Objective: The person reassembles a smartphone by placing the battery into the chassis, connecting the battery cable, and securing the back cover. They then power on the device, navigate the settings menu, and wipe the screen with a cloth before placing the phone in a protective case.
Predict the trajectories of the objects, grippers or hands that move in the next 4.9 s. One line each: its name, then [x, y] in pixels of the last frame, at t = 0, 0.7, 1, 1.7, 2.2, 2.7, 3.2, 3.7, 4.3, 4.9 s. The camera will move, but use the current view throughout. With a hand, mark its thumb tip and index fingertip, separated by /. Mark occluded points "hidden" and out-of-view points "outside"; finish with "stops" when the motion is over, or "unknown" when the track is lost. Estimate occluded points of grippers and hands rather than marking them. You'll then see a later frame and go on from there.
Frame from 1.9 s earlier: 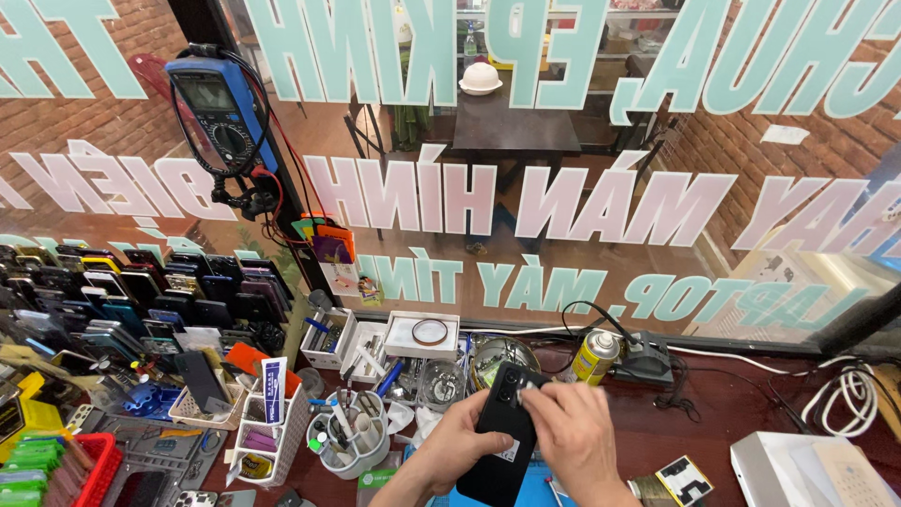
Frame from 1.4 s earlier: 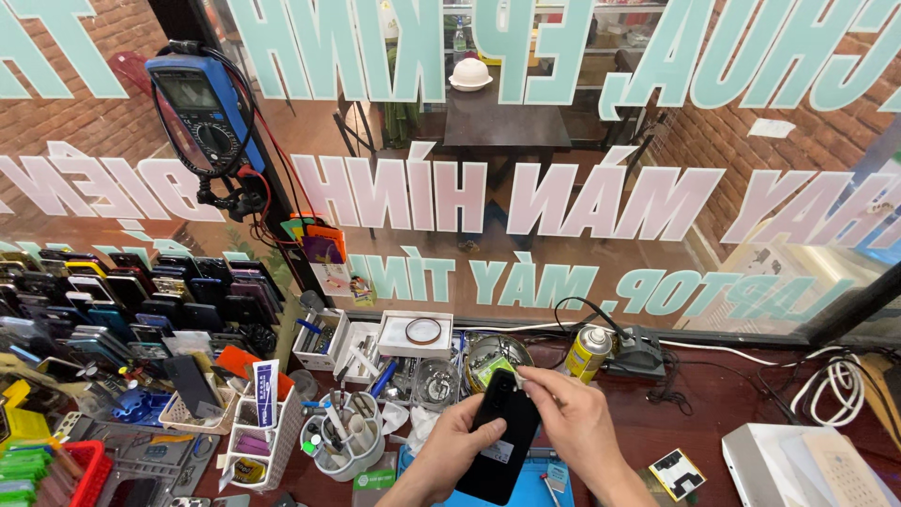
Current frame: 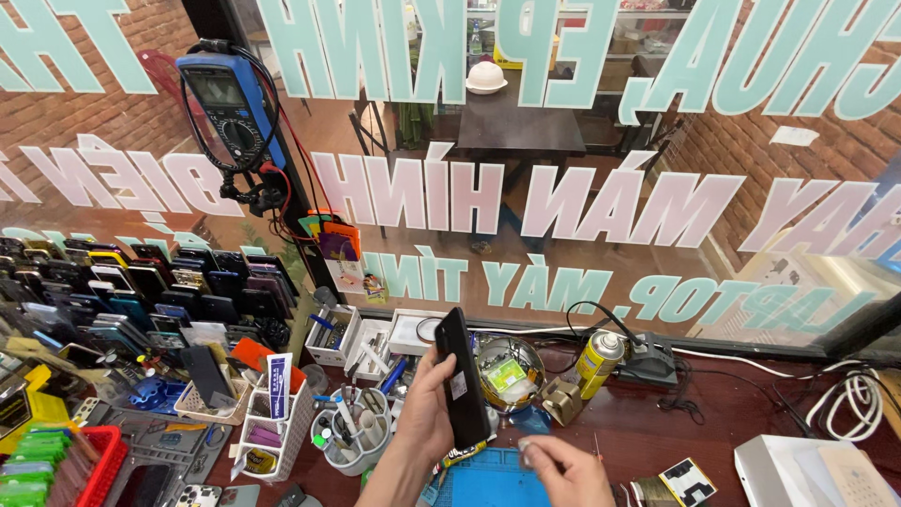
black smartphone: [462, 380] [492, 436] [503, 422] [514, 414] [518, 422] [510, 432] [509, 433] [500, 418] [494, 403] [490, 398]
small white wipe: [529, 451] [605, 366] [598, 337] [562, 348] [525, 360] [529, 371] [569, 373] hidden hidden hidden
left hand: [445, 360]/[454, 345] [465, 387]/[519, 400] [477, 372]/[532, 388] [493, 365]/[549, 386] [498, 374]/[544, 391] [490, 385]/[535, 412] [474, 373]/[541, 405] [475, 370]/[523, 395] [460, 359]/[511, 384] [454, 354]/[505, 379]
right hand: [529, 449]/[522, 441] [606, 370]/[610, 363] [605, 346]/[603, 337] [611, 351]/[603, 341] [531, 372]/[533, 361] [532, 387]/[530, 371] [578, 384]/[576, 372] [497, 464]/[488, 448] [490, 472]/[490, 456] [491, 474]/[487, 464]

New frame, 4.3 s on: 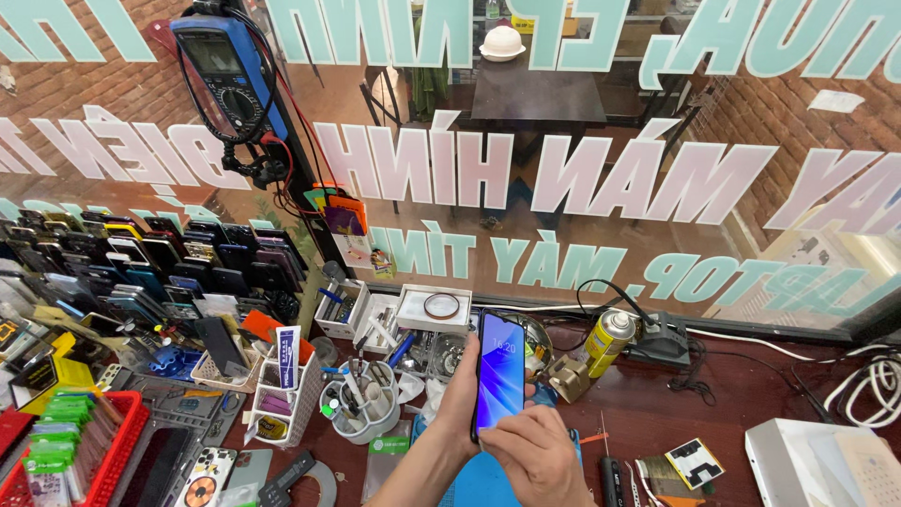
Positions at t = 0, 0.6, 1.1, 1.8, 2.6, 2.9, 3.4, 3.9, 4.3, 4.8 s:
black smartphone: [500, 380] [496, 375] [502, 369] [495, 379] [514, 414] [491, 391] stops
small white wipe: hidden hidden hidden hidden [525, 375] [528, 403] [533, 453] hidden hidden hidden
left hand: [467, 335]/[518, 362] [460, 330]/[511, 356] [462, 323]/[519, 352] [460, 338]/[512, 361] [484, 365]/[534, 389] [458, 347]/[514, 369] [460, 345]/[524, 369] [458, 345]/[517, 368] [459, 347]/[511, 369] [464, 352]/[513, 372]
right hand: [494, 448]/[494, 433] [494, 450]/[490, 440] [500, 438]/[500, 423] [501, 452]/[497, 435] [527, 387]/[526, 374] [501, 445]/[502, 434] [533, 458]/[500, 434] [531, 460]/[510, 432] [534, 451]/[518, 428] [518, 465]/[525, 453]

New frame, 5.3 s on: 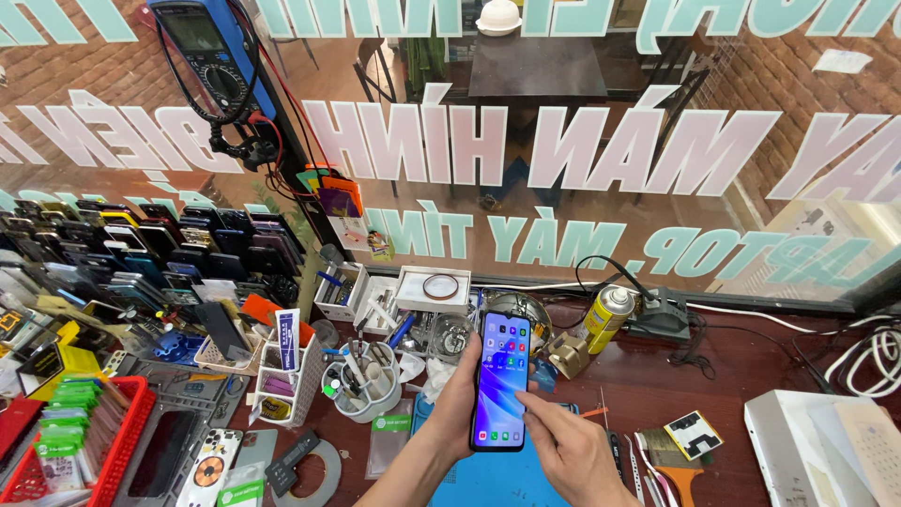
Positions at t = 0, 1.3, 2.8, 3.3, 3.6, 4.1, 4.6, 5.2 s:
left hand: [470, 335]/[523, 352] [473, 338]/[528, 358] [482, 344]/[535, 363] [479, 348]/[533, 367] [480, 347]/[536, 373] [473, 344]/[529, 361] stops
right hand: [527, 418]/[522, 392] [538, 424]/[526, 395] [539, 413]/[524, 387] [532, 425]/[519, 398] [539, 422]/[522, 398] [534, 437]/[518, 410] [533, 439]/[518, 414] [540, 432]/[528, 406]

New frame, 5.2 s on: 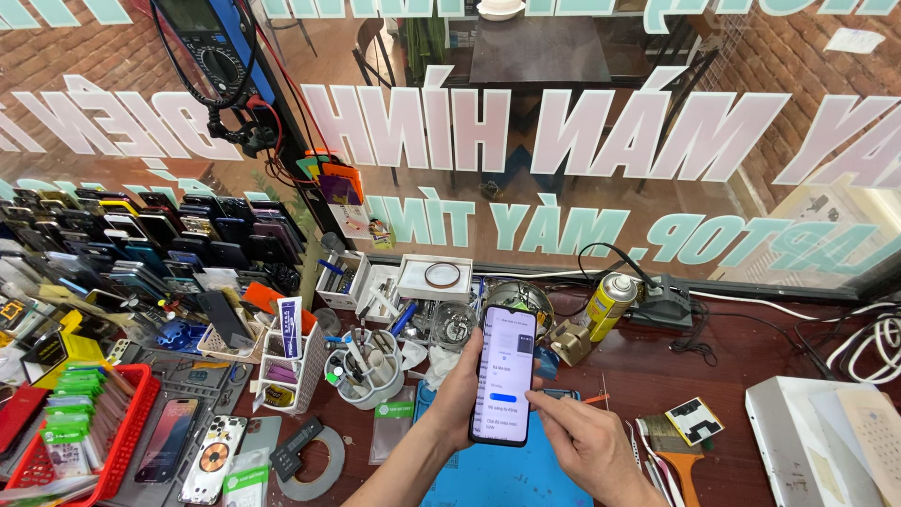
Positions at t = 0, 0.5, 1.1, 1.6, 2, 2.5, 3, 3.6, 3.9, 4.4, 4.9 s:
left hand: [475, 328]/[528, 345] [479, 328]/[535, 349] [483, 332]/[539, 351] [487, 332]/[540, 352] [486, 331]/[538, 350] [494, 338]/[539, 356] [493, 340]/[538, 352] [480, 330]/[530, 348] stops
right hand: [544, 417]/[532, 391] [540, 407]/[527, 383] [545, 403]/[527, 369] [540, 414]/[519, 387] [539, 409]/[523, 376] [531, 392]/[522, 353] [534, 367]/[534, 327] [539, 402]/[529, 373] [535, 412]/[525, 386] stops

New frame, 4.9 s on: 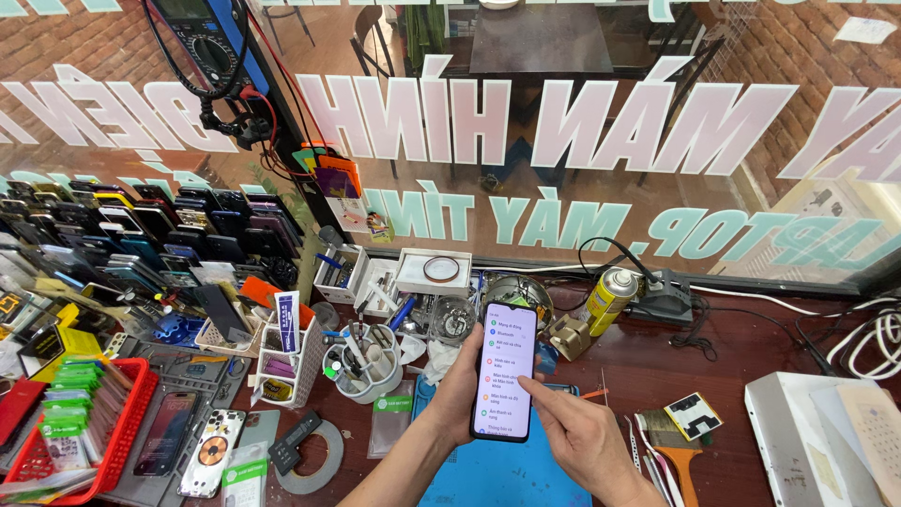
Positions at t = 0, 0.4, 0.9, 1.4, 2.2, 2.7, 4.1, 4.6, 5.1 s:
right hand: [537, 409]/[524, 378] [537, 404]/[530, 374] [543, 403]/[534, 370] [542, 411]/[530, 375] [527, 433]/[511, 408] [530, 420]/[515, 392] [538, 415]/[525, 389] [548, 392]/[534, 367] [531, 431]/[508, 403]

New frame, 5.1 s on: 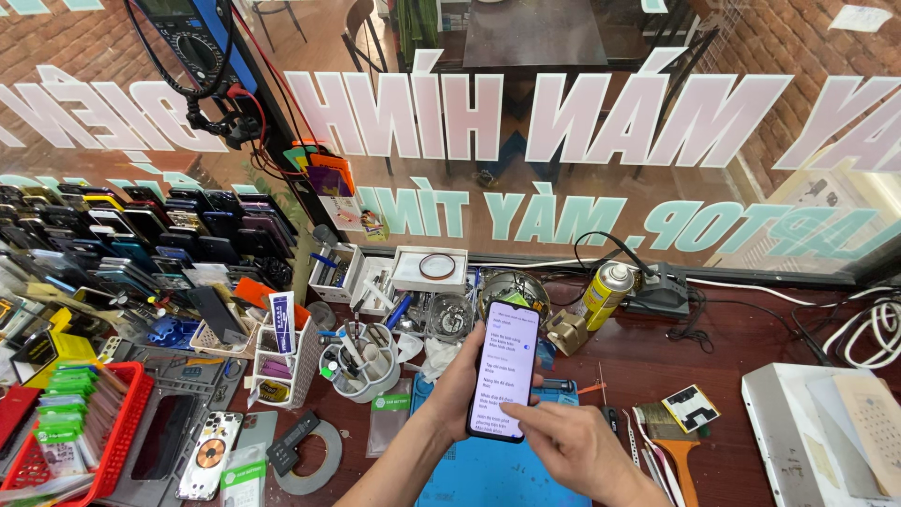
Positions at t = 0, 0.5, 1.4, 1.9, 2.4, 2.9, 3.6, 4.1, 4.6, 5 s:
right hand: [529, 426]/[505, 398] [549, 375]/[532, 348] [523, 421]/[506, 400] [542, 393]/[524, 365] [532, 410]/[518, 386] [538, 411]/[522, 384] [538, 405]/[531, 375] [516, 423]/[532, 357] [527, 408]/[537, 363] [527, 415]/[534, 368]

